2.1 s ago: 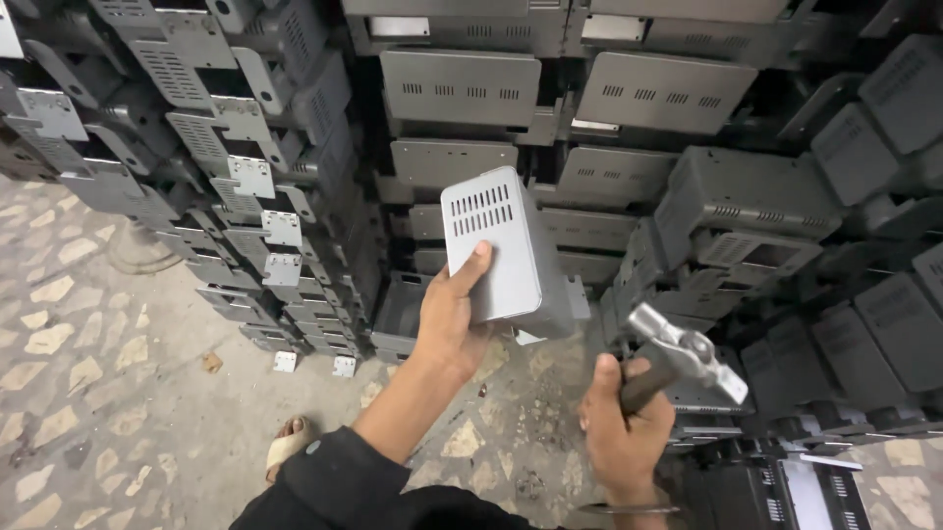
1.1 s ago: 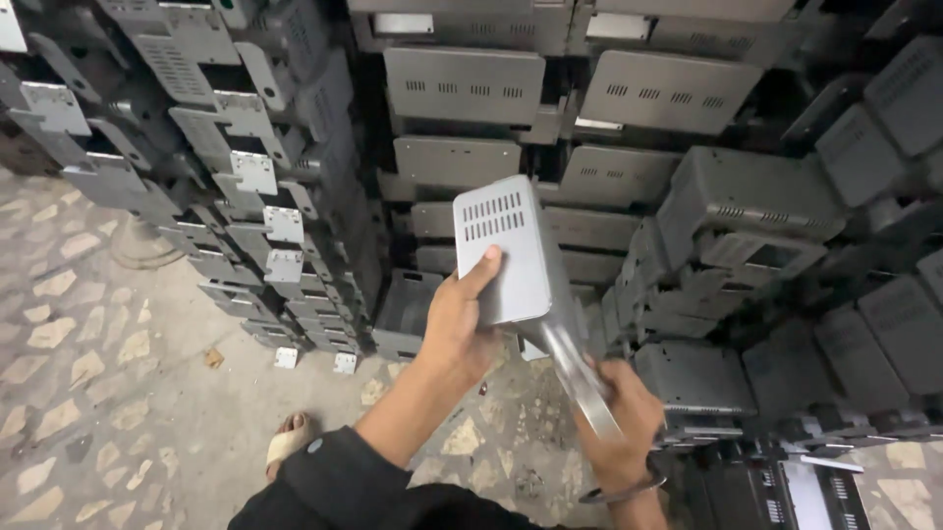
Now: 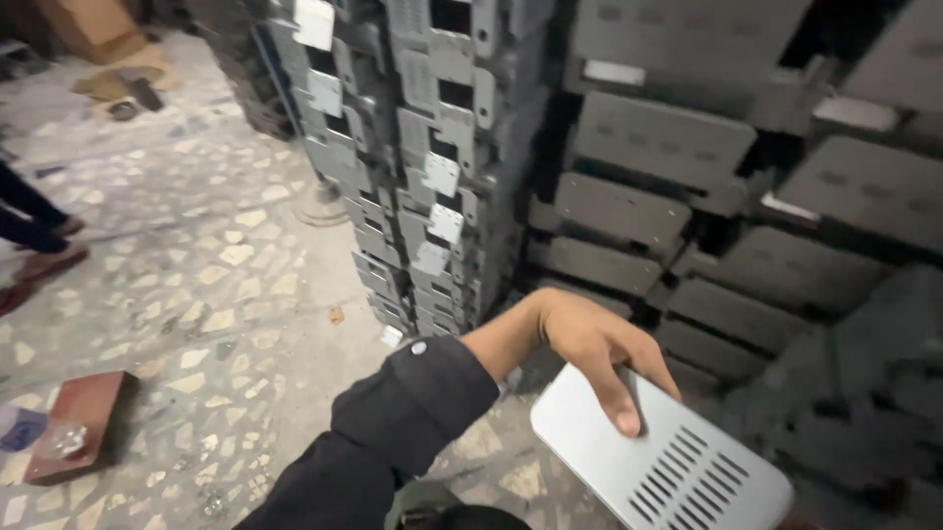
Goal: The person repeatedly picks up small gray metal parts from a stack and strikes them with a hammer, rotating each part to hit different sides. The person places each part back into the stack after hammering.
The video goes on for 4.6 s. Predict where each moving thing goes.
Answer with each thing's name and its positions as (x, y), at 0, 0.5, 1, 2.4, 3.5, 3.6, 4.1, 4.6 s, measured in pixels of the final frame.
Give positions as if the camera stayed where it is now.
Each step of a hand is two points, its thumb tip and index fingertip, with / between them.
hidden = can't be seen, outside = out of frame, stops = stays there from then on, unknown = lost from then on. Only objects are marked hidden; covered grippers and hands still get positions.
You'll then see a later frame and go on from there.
metal hammer with dark handle: hidden hidden hidden (788, 420) (749, 441) (811, 474) (783, 443) (916, 360)
gray vented metal casing: (660, 453) (703, 430) (734, 413) (587, 319) (607, 318) (607, 316) (621, 322) (623, 390)
left hand: (625, 434)/(668, 433) (552, 340)/(576, 357) (585, 381)/(622, 371) (570, 286)/(579, 284) (600, 284)/(600, 283) (598, 284)/(602, 282) (616, 289)/(618, 287) (666, 391)/(639, 360)

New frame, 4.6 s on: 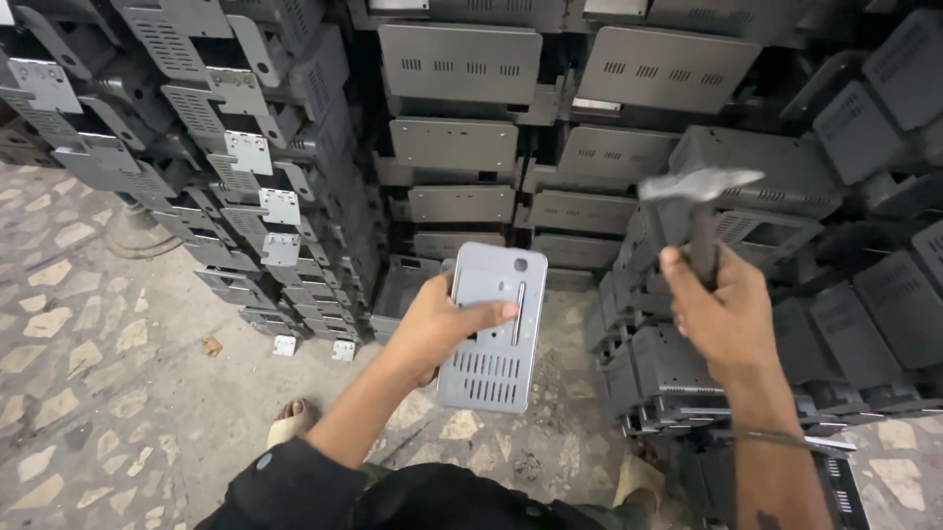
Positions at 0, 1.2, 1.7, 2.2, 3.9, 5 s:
metal hammer with dark handle: (703, 213) (673, 274) (629, 344) (635, 358) (540, 390) (496, 355)
gray vented metal casing: (492, 327) (503, 337) (483, 388) (489, 385) (449, 408) (411, 297)
left hand: (525, 314)/(500, 293) (533, 329)/(506, 305) (500, 396)/(495, 376) (501, 394)/(503, 372) (402, 341)/(404, 359) (297, 396)/(301, 405)
right hand: (667, 253)/(672, 283) (627, 305)/(625, 317) (607, 378)/(610, 397) (613, 396)/(619, 415) (533, 444)/(531, 439) (487, 358)/(483, 369)

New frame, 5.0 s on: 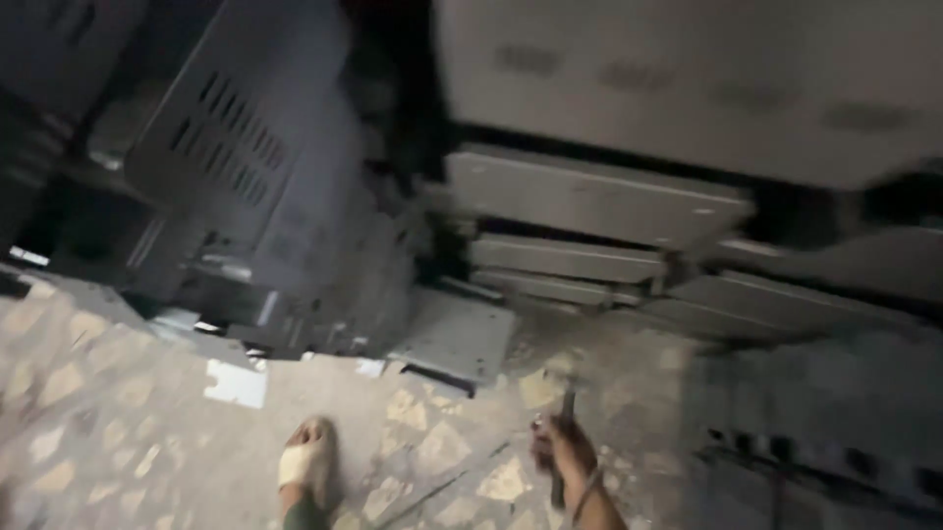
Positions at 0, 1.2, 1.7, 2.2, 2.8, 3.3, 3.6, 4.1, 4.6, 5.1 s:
metal hammer with dark handle: (564, 412) outside outside outside outside (874, 507) (818, 486) outside outside outside
right hand: (553, 417)/(545, 425) outside outside outside outside outside/(888, 481) outside/(815, 487) outside outside outside

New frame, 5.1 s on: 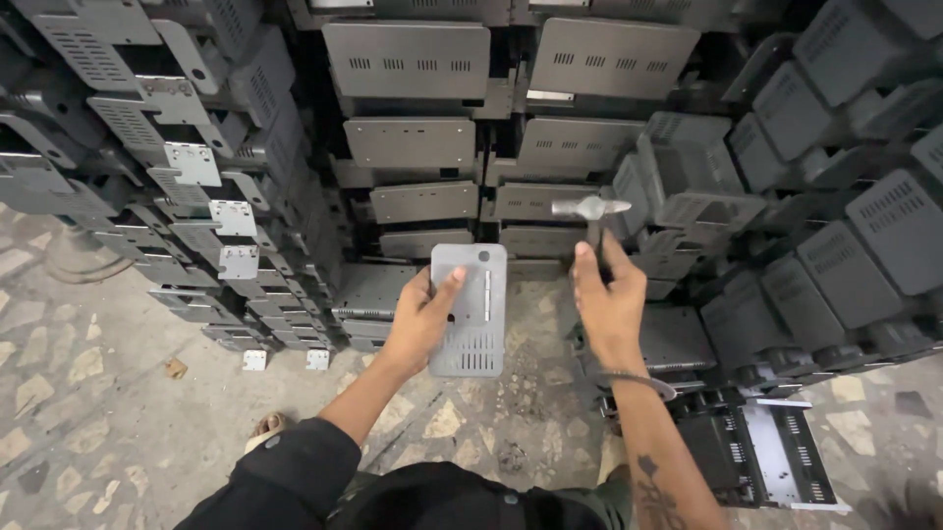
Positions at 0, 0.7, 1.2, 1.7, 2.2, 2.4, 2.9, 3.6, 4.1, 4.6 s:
metal hammer with dark handle: (592, 224) (556, 254) (577, 261) (585, 293) (549, 297) (536, 295) (560, 306) (601, 321) (542, 367) (586, 361)
gray vented metal casing: (469, 309) (471, 319) (467, 319) (439, 277) (438, 274) (439, 275) (436, 269) (450, 284) (463, 333) (544, 273)
left hand: (462, 269)/(464, 286) (471, 279)/(466, 297) (463, 275)/(463, 294) (394, 248)/(410, 257) (398, 239)/(403, 253) (399, 238)/(404, 252) (392, 238)/(406, 249) (438, 250)/(442, 260) (506, 276)/(489, 267) (420, 278)/(474, 298)
right hand: (578, 256)/(580, 243) (563, 272)/(572, 252) (558, 286)/(571, 267) (568, 321)/(583, 285) (549, 320)/(561, 287) (545, 317)/(552, 284) (546, 333)/(563, 297) (577, 301)/(573, 312) (538, 320)/(542, 350) (628, 302)/(590, 300)

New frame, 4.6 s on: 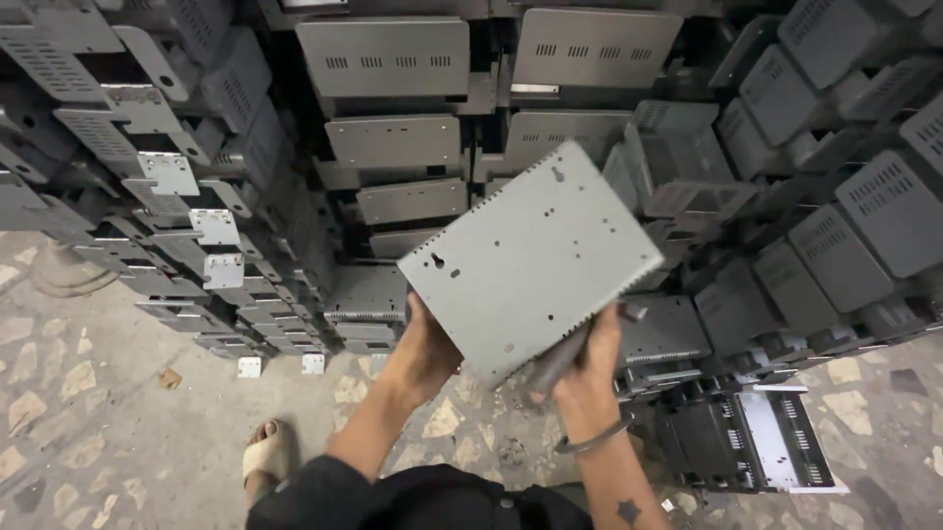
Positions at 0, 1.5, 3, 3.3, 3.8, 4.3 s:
metal hammer with dark handle: (575, 349) (603, 232) (560, 307) (559, 305) (594, 316) (539, 323)
gray vented metal casing: (530, 262) (463, 309) (428, 264) stops
left hand: (404, 270)/(462, 290) (481, 276)/(467, 283) (397, 235)/(413, 246) (401, 235)/(412, 243) (395, 232)/(410, 239) (402, 239)/(418, 250)
right hand: (615, 288)/(578, 288) (576, 270)/(586, 290) (536, 336)/(542, 343) (538, 335)/(543, 335) (556, 339)/(560, 342) (519, 344)/(527, 345)

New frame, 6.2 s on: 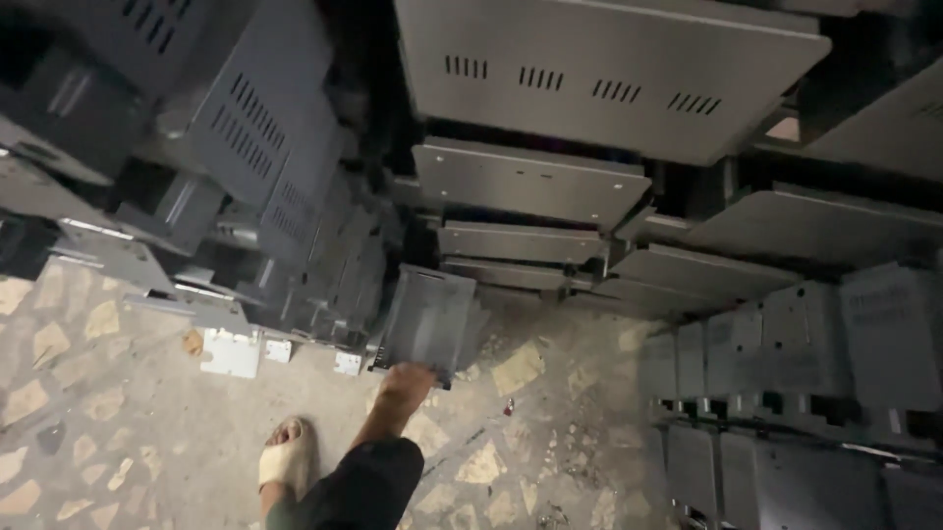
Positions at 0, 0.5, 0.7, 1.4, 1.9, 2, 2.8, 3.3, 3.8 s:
metal hammer with dark handle: hidden outside outside (932, 446) outside outside outside outside outside

